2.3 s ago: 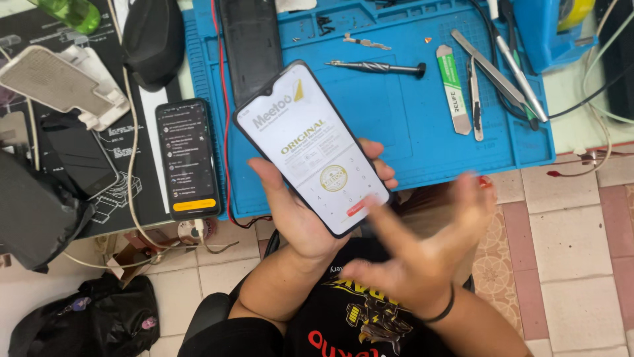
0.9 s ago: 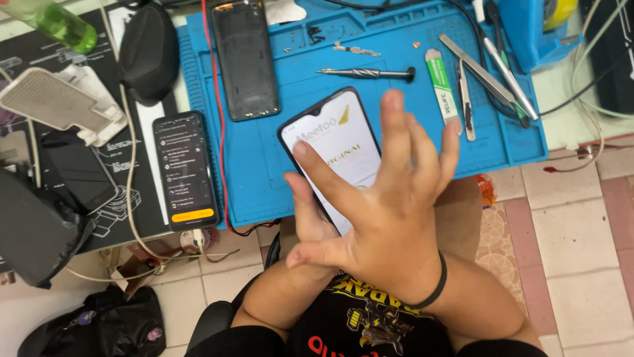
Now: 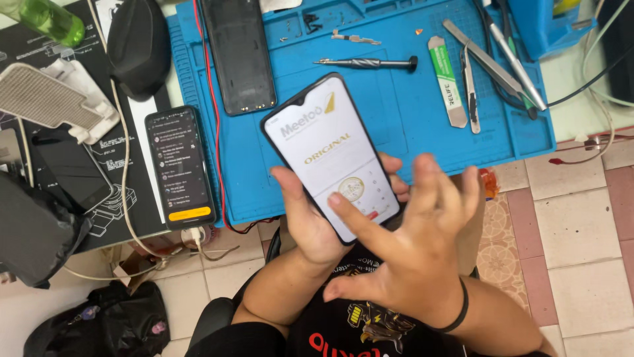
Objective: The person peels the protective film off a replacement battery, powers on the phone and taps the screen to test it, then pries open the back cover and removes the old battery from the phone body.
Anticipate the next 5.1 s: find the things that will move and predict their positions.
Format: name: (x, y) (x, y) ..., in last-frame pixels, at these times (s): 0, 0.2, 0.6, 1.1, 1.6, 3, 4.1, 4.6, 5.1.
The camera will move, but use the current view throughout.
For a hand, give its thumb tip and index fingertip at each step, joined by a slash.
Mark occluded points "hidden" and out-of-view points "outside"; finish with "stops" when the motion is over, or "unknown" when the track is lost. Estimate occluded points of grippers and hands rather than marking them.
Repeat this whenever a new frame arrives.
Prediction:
phone display panel with yellow back: (331, 159) (317, 152) (308, 153) (310, 153) (315, 159) (335, 170) (313, 155) (325, 146) (329, 148)
black phone body frame: (331, 159) (317, 152) (308, 153) (310, 153) (315, 159) (335, 170) (313, 155) (325, 146) (329, 148)
left hand: (264, 170)/(368, 141) (251, 168)/(357, 137) (240, 173)/(343, 136) (243, 173)/(349, 136) (251, 176)/(356, 143) (271, 175)/(362, 142) (244, 171)/(353, 146) (256, 163)/(370, 148) (257, 166)/(371, 143)
right hand: (329, 282)/(348, 185) (335, 291)/(353, 205) (356, 286)/(380, 211) (336, 300)/(357, 223) (335, 282)/(360, 196) (305, 248)/(332, 136) (392, 224)/(396, 198) (393, 217)/(403, 193) (389, 216)/(402, 194)

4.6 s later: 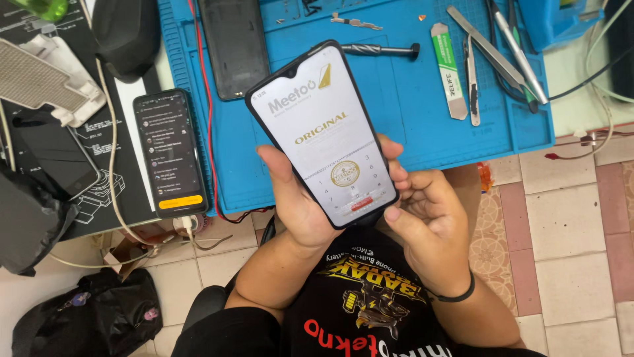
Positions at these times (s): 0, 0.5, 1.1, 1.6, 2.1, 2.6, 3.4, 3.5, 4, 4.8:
phone display panel with yellow back: (322, 135) (326, 138) (328, 137) (337, 142) (340, 141) (340, 139) (343, 144) (342, 144) (372, 169) (369, 162)
black phone body frame: (322, 135) (326, 138) (328, 137) (337, 142) (340, 141) (340, 139) (343, 144) (342, 144) (372, 169) (369, 162)
left hand: (250, 152)/(368, 138) (251, 154)/(370, 133) (249, 151)/(368, 137) (260, 152)/(378, 136) (268, 151)/(382, 141) (271, 146)/(380, 135) (274, 145)/(384, 142) (273, 145)/(383, 142) (306, 155)/(405, 157) (304, 150)/(399, 151)
right hand: (389, 209)/(400, 185) (385, 208)/(398, 187) (386, 211)/(395, 188) (388, 215)/(399, 193) (373, 221)/(385, 188) (375, 225)/(383, 177) (388, 220)/(386, 186) (395, 219)/(391, 189) (394, 211)/(426, 153) (379, 246)/(404, 193)

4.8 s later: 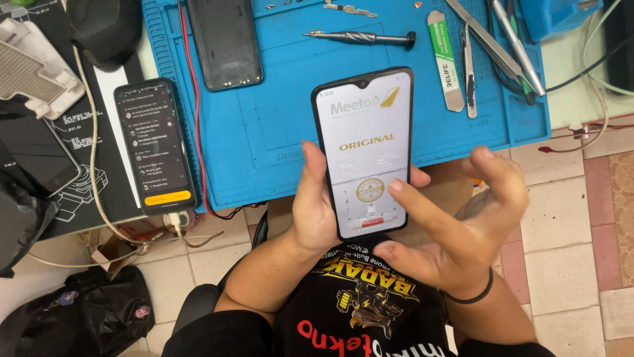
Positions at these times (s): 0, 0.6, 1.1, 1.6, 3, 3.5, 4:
phone display panel with yellow back: (366, 155) (365, 153) (358, 146) (346, 143) (367, 147) (394, 136) hidden
black phone body frame: (366, 155) (365, 153) (358, 146) (346, 143) (367, 147) (394, 136) (346, 142)
left hand: (296, 143)/(397, 144) (298, 146)/(404, 145) (293, 144)/(392, 134) (280, 141)/(388, 137) (324, 143)/(373, 120) (376, 174)/(348, 116) (372, 182)/(363, 120)
right hand: (376, 243)/(402, 187) (344, 256)/(378, 177) (326, 265)/(352, 190) (361, 255)/(395, 196) (392, 205)/(392, 184) (404, 193)/(405, 173) (348, 226)/(372, 180)

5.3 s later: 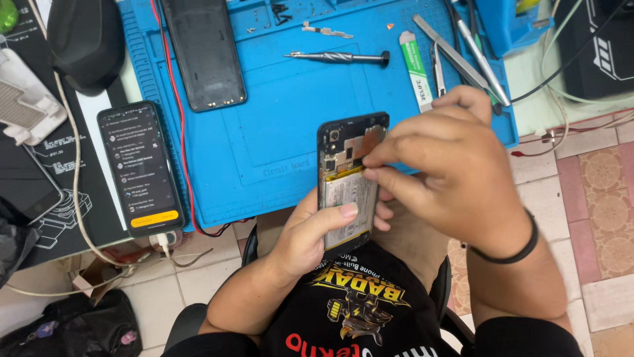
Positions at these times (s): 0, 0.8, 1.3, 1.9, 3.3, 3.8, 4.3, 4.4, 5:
black phone body frame: (348, 180) (359, 182) (347, 175) (300, 154) (348, 167) (342, 166) (373, 186) (375, 188) (391, 196)
white phone battery with yellow edges: (347, 205) (354, 206) (368, 193) (522, 150) (499, 124) stops
left hand: (350, 205)/(377, 177) (347, 190)/(382, 169) (327, 170)/(374, 168) (268, 150)/(330, 132) (306, 156)/(378, 148) (296, 157)/(366, 148) (341, 187)/(385, 176) (345, 187)/(387, 176) (371, 196)/(408, 190)
right hand: (371, 173)/(380, 161) (372, 195)/(377, 169) (367, 206)/(383, 164) (550, 136)/(555, 126) (424, 180)/(433, 171) (327, 250)/(341, 203) (378, 180)/(392, 168) (379, 182)/(393, 169) (405, 193)/(418, 181)

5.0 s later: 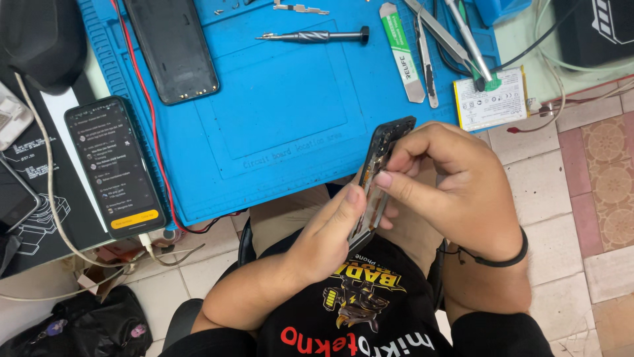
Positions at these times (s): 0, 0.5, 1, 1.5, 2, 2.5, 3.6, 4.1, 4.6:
phone display panel with yellow back: hidden hidden hidden (296, 142) (252, 150) (263, 168) outside outside outside
black phone body frame: (374, 183) (354, 166) (316, 146) (343, 124) (369, 120) (348, 147) (327, 133) stops
left hand: (349, 186)/(391, 176) (297, 156)/(384, 154) (284, 154)/(337, 126) (282, 149)/(317, 119) (216, 157)/(278, 123) (217, 170)/(294, 143) (274, 149)/(243, 97) (270, 156)/(249, 100) (272, 156)/(261, 110)
right hand: (383, 181)/(396, 167) (400, 261)/(415, 238) (331, 238)/(345, 193) (373, 214)/(378, 173) (440, 162)/(388, 132) (398, 168)/(392, 142) outside outside outside

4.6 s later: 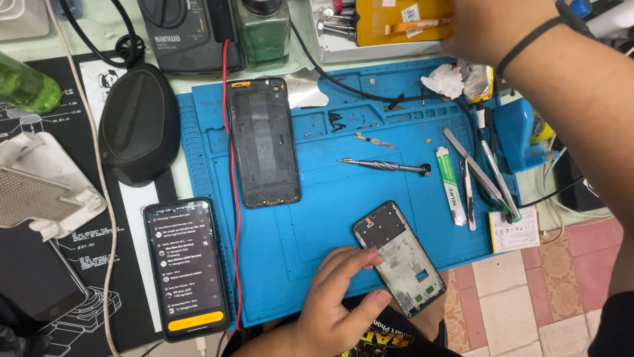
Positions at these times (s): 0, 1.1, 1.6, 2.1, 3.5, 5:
phone display panel with yellow back: (404, 20) (406, 60) hidden hidden hidden hidden
black phone body frame: (399, 259) (399, 259) (399, 259) (399, 259) (399, 259) (392, 235)
silver pen-shaped craft knife: (500, 180) (500, 180) (500, 180) (500, 180) (500, 180) (440, 255)
left hand: (383, 296)/(374, 252) (385, 296)/(378, 258) (385, 292)/(379, 258) (363, 285)/(362, 274) (368, 282)/(322, 238) (362, 276)/(307, 219)
right hand: (451, 44)/(466, 14) (391, 77)/(418, 57) unknown

